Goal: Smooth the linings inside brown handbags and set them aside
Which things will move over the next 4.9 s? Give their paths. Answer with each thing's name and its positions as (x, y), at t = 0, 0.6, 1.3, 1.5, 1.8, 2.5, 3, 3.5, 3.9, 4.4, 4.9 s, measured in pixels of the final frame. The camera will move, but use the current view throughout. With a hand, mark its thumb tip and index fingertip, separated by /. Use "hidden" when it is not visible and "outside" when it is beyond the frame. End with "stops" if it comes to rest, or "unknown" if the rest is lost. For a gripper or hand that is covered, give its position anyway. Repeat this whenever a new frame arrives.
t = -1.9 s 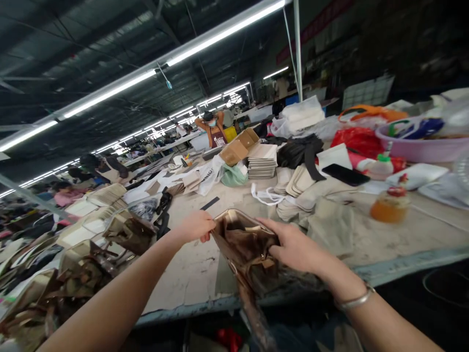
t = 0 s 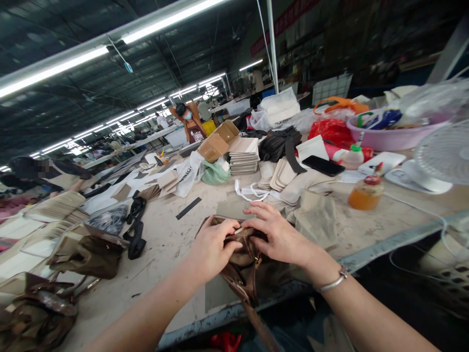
brown handbag: (243, 264) (241, 263) (243, 263) (243, 262) (244, 259) (243, 257) (242, 257) (237, 260) (238, 256) (240, 254) (237, 249)
left hand: (237, 241)/(240, 230) (242, 237)/(243, 235) (239, 234)/(241, 235) (237, 231)/(238, 235) (238, 228)/(238, 234) (238, 223)/(238, 227) (237, 223)/(236, 228) (232, 225)/(236, 230) (237, 224)/(237, 227) (232, 215)/(233, 220) (228, 215)/(230, 220)
right hand: (258, 238)/(243, 228) (257, 234)/(245, 231) (249, 233)/(246, 236) (248, 231)/(246, 234) (249, 228)/(248, 214) (251, 223)/(255, 229) (253, 224)/(259, 233) (239, 224)/(242, 225) (245, 219)/(250, 227) (248, 216)/(254, 225) (237, 218)/(240, 215)

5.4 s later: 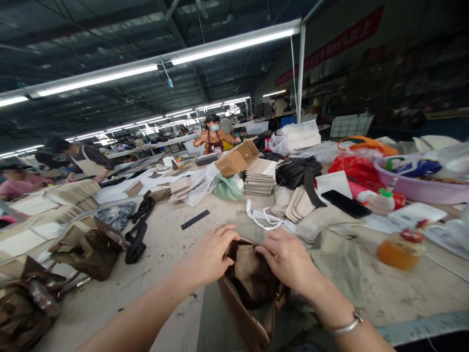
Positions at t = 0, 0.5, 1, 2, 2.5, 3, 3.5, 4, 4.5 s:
brown handbag: (251, 291) (266, 296) (263, 293) (262, 287) (263, 288) (262, 290) (259, 291) (264, 291) (261, 306)
left hand: (228, 260)/(240, 242) (243, 259)/(249, 240) (244, 246)/(243, 246) (253, 255)/(254, 245) (254, 237)/(251, 239) (253, 236)/(250, 238) (253, 236)/(249, 240) (246, 258)/(247, 222) (230, 259)/(247, 242)
right hand: (261, 247)/(267, 255) (276, 252)/(285, 261) (275, 250)/(283, 260) (274, 248)/(281, 257) (275, 246)/(282, 257) (268, 250)/(280, 256) (265, 241)/(270, 248) (265, 244)/(270, 251) (262, 260)/(270, 268)

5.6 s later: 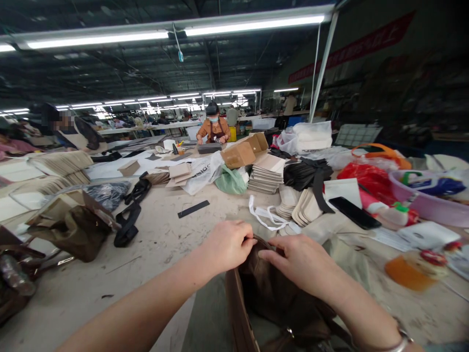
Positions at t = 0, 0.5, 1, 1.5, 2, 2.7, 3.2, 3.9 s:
brown handbag: (275, 303) (273, 307) (263, 351) outside outside outside outside outside
left hand: (255, 241)/(250, 243) (240, 265)/(245, 228) (206, 272)/(228, 277) (226, 274)/(231, 265) (230, 274)/(238, 262) (240, 281)/(242, 276) (240, 270)/(243, 271) (248, 265)/(250, 270)
right hand: (265, 250)/(272, 259) (265, 241)/(273, 254) (265, 269)/(275, 280) (257, 292)/(259, 266) (252, 271)/(252, 274) (252, 276)/(254, 283) (257, 282)/(258, 251) (267, 273)/(266, 279)

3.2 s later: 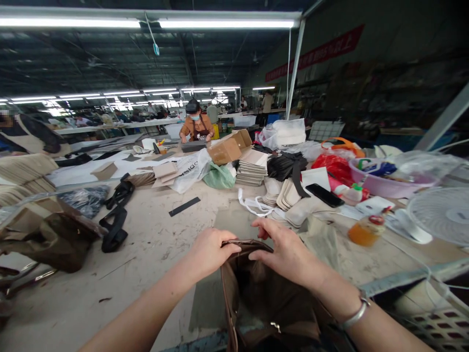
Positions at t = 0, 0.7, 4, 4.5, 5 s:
brown handbag: (268, 305) (274, 304) hidden hidden (273, 284)
right hand: (253, 254)/(252, 229) (261, 245)/(260, 251) unknown

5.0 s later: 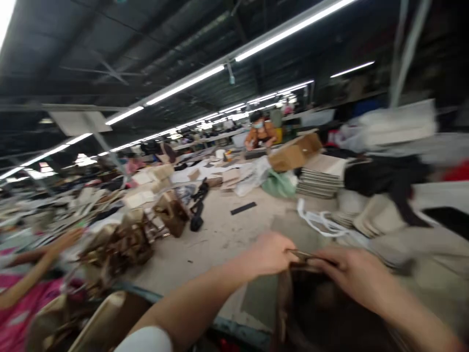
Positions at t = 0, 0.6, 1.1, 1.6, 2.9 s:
brown handbag: (330, 313) (340, 332) (327, 309) (331, 301) (329, 308)
left hand: (302, 261)/(295, 267) (305, 258)/(306, 253) (300, 248)/(298, 248) unknown
right hand: (320, 262)/(320, 269) (318, 257)/(323, 264) (324, 268)/(321, 252) (327, 259)/(328, 263) (332, 256)/(333, 267)

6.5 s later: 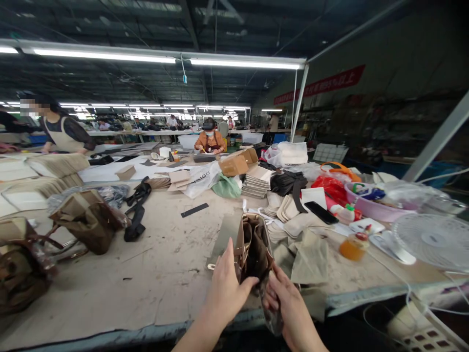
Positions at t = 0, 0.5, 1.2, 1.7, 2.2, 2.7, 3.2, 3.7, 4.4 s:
brown handbag: (252, 256) (243, 263) (252, 262) (257, 260) (261, 263) stops
left hand: (250, 278)/(230, 243) (225, 263)/(231, 245) (240, 261)/(239, 239) (239, 251)/(245, 245) (240, 257)/(249, 248) (243, 256)/(250, 250) (243, 256)/(250, 254) (244, 254)/(251, 252) (243, 256)/(250, 250)
right hand: (272, 272)/(269, 260) (292, 293)/(285, 267) (257, 250)/(256, 246) (261, 244)/(259, 246) (263, 246)/(254, 250) (265, 250)/(254, 250) (260, 250)/(255, 255) (258, 250)/(257, 257) (260, 248)/(259, 256)

